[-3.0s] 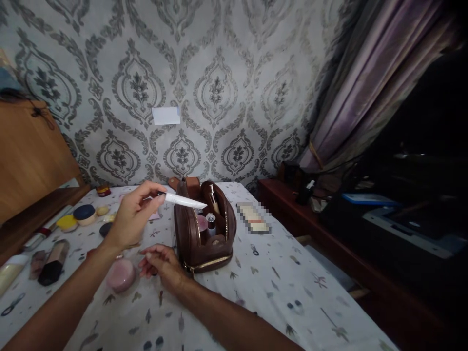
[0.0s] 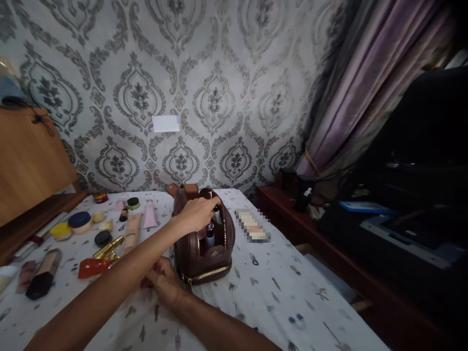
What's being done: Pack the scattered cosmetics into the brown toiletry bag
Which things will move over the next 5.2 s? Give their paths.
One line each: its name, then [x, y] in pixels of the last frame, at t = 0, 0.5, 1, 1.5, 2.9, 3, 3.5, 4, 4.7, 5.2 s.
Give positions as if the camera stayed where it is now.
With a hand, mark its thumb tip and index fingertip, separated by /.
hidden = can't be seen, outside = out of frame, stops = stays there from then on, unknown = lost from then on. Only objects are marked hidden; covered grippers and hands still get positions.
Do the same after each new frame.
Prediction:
slim white cosmetic tube: [218, 206] [219, 211] [220, 216] stops
thin gold cosmetic wand with ornate top: [111, 255] [111, 255] [111, 255] hidden hidden hidden [124, 260] [128, 263] [130, 254] [132, 242]
left hand: [210, 211]/[219, 205] [205, 202]/[214, 201] [157, 226]/[161, 226] [124, 237]/[129, 238] [111, 257]/[115, 254] [110, 256]/[113, 255] [124, 261]/[125, 259] [127, 263]/[128, 262] [129, 253]/[132, 247] [124, 240]/[122, 235]
right hand: [137, 266]/[137, 270] [138, 265]/[134, 267] [141, 266]/[137, 268] [140, 262]/[136, 265] [136, 263]/[133, 267] [136, 262]/[133, 267] [138, 258]/[135, 271] [140, 259]/[138, 266] [145, 257]/[144, 261] [147, 255]/[143, 261]

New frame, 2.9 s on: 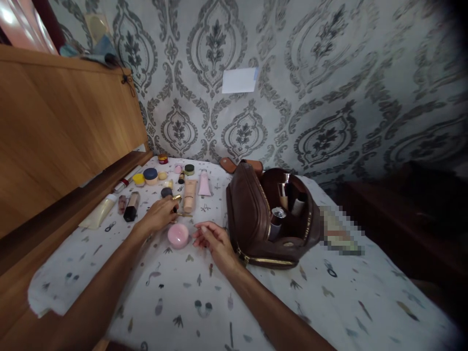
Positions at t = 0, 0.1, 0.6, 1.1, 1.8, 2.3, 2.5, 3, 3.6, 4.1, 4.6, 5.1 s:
thin gold cosmetic wand with ornate top: hidden hidden [190, 220] [195, 224] [197, 217] [198, 206] [201, 204] [227, 185] [306, 192] [306, 193] [299, 198] [296, 202]
left hand: [175, 212]/[178, 211] [175, 211]/[177, 211] [189, 220]/[190, 219] [193, 224]/[192, 222] [195, 216]/[196, 210] [192, 202]/[187, 197] [195, 199]/[189, 194] [218, 182]/[212, 175] [299, 191]/[295, 188] [303, 195]/[298, 189] [298, 199]/[292, 196] [294, 204]/[287, 202]
right hand: [201, 226]/[195, 228] [201, 226]/[195, 228] [204, 223]/[197, 232] [205, 224]/[200, 229] [210, 224]/[205, 226] [213, 223]/[204, 225] [213, 223]/[204, 225] [212, 224]/[203, 226] [210, 226]/[203, 228] [206, 226]/[201, 229] [205, 228]/[205, 232] [207, 226]/[199, 231]

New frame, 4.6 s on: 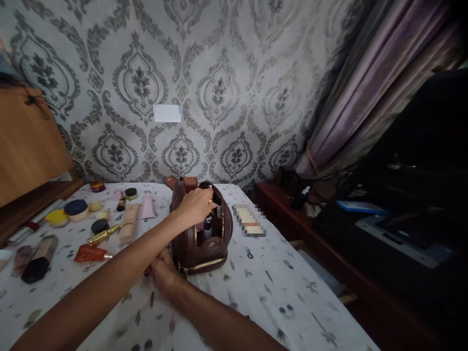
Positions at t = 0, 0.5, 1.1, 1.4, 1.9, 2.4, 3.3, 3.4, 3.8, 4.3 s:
left hand: [213, 204]/[210, 202] [212, 208]/[208, 208] [214, 217]/[212, 209] [208, 220]/[214, 209] [211, 211]/[212, 211] [208, 215]/[210, 209] [205, 217]/[212, 210] [206, 218]/[211, 210] [206, 220]/[211, 212] [206, 215]/[213, 213]
right hand: [138, 252]/[143, 257] [139, 249]/[135, 257] [138, 250]/[134, 256] [139, 251]/[136, 257] [140, 250]/[137, 256] [140, 250]/[137, 257] [137, 251]/[133, 259] stops

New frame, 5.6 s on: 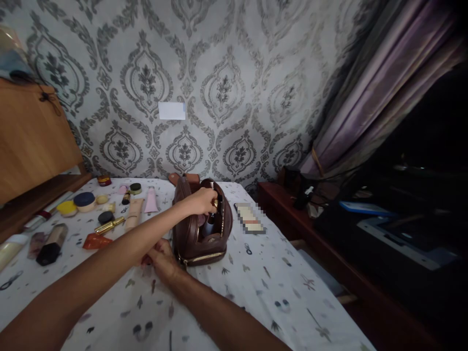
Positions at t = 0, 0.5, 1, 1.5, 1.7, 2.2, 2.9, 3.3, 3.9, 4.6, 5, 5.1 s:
thick gold mascara tube: [109, 225] [109, 225] [109, 225] [109, 225] [109, 225] [109, 225] [113, 223] [113, 224] [108, 216] [109, 208] [123, 211] [120, 214]
left hand: [213, 212]/[214, 208] [213, 213]/[212, 210] [210, 208]/[212, 203] [168, 215]/[174, 217] [144, 223]/[150, 224] [106, 224]/[110, 223] [112, 225]/[109, 227] [113, 226]/[110, 230] [108, 222]/[105, 224] [109, 216]/[109, 209] [125, 222]/[126, 214] [126, 224]/[127, 214]
right hand: [140, 242]/[136, 249] [141, 242]/[137, 249] [140, 243]/[139, 247] [142, 245]/[141, 248] [139, 241]/[138, 248] [137, 240]/[135, 247] [140, 241]/[136, 249] [139, 241]/[135, 249] [139, 241]/[136, 250] [139, 239]/[136, 248] [124, 227]/[127, 230] [123, 225]/[124, 227]

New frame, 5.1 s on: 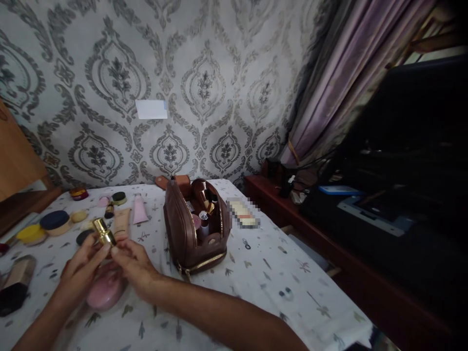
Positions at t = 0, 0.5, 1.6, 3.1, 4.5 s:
thick gold mascara tube: [105, 234] [115, 245] stops
left hand: [114, 244]/[112, 231] [118, 247]/[118, 238] [110, 237]/[109, 237] [102, 239]/[102, 237] unknown
right hand: [110, 246]/[111, 247] [123, 242]/[120, 243] [119, 253]/[113, 256] [128, 250]/[117, 249] [123, 255]/[116, 248]

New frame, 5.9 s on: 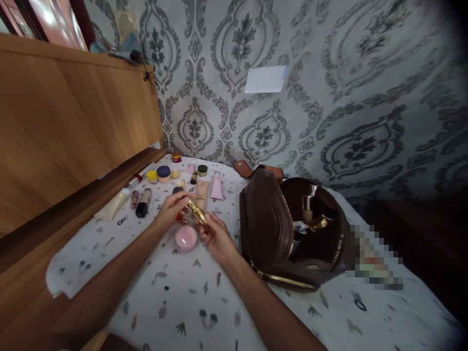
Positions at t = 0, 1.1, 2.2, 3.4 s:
right hand: [204, 215]/[204, 213] [208, 212]/[206, 216] [207, 212]/[205, 218] [213, 209]/[205, 216]

